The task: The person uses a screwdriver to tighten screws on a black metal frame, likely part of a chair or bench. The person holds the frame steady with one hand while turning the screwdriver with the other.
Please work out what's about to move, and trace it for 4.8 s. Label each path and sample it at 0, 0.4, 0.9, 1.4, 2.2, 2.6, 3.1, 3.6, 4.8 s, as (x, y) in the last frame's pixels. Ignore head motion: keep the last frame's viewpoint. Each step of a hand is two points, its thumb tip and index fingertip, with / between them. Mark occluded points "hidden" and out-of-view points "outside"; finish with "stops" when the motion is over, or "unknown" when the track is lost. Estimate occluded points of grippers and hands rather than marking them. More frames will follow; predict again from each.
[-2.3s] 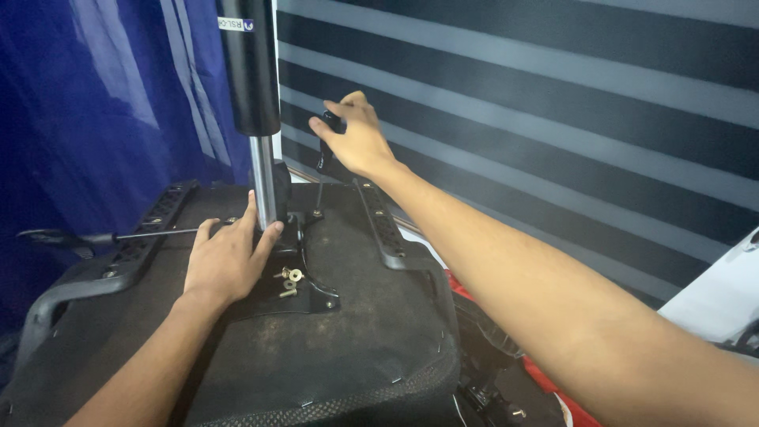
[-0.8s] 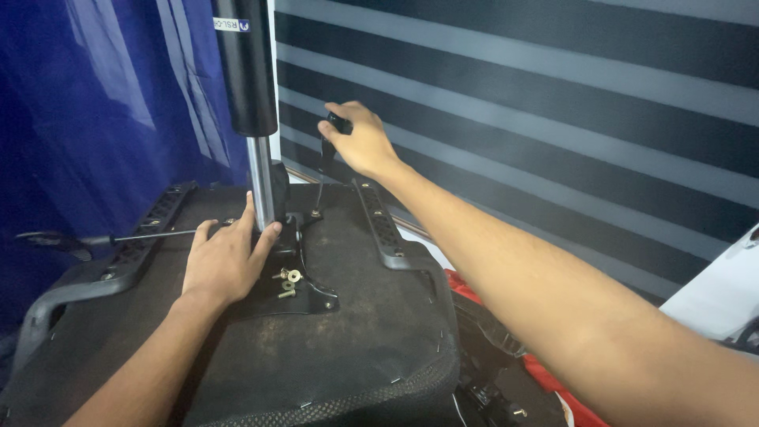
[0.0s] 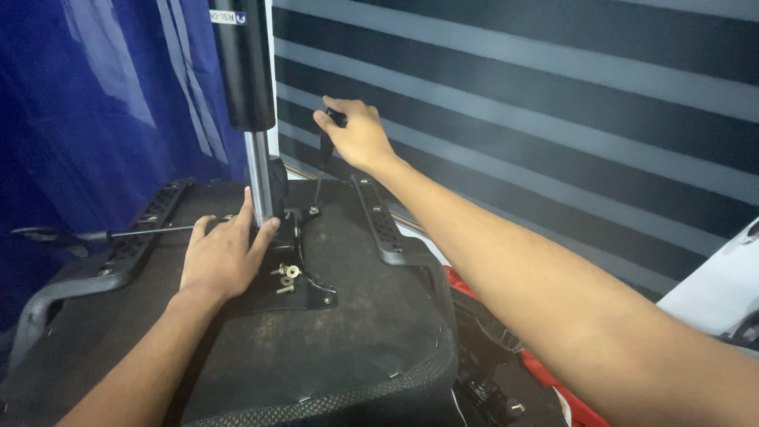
right hand: (318, 119)/(327, 100) (320, 127)/(327, 108) (330, 120)/(330, 101) (335, 119)/(336, 94) (344, 126)/(344, 100) (324, 120)/(331, 104) (324, 120)/(329, 100) (331, 125)/(328, 99) (313, 124)/(321, 101)

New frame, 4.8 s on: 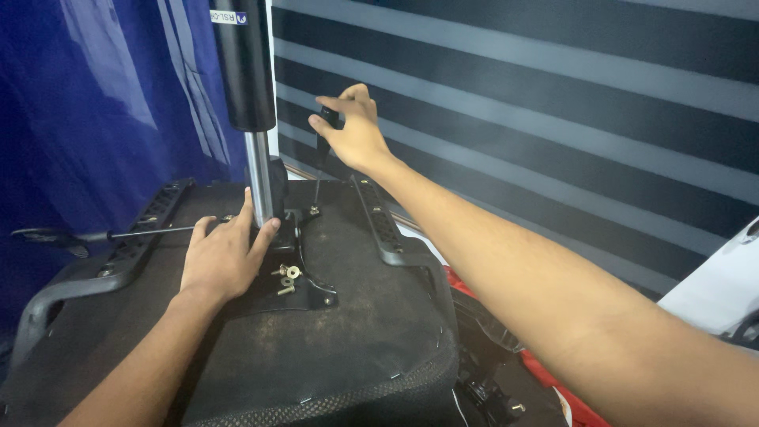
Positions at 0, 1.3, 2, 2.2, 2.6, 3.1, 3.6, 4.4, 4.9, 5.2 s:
right hand: (313, 124)/(321, 102) (323, 127)/(316, 97) (328, 124)/(325, 94) (322, 122)/(330, 99) (323, 124)/(330, 103) (320, 122)/(330, 99) (332, 121)/(334, 99) (335, 123)/(333, 96) (321, 125)/(324, 105) (329, 124)/(325, 102)

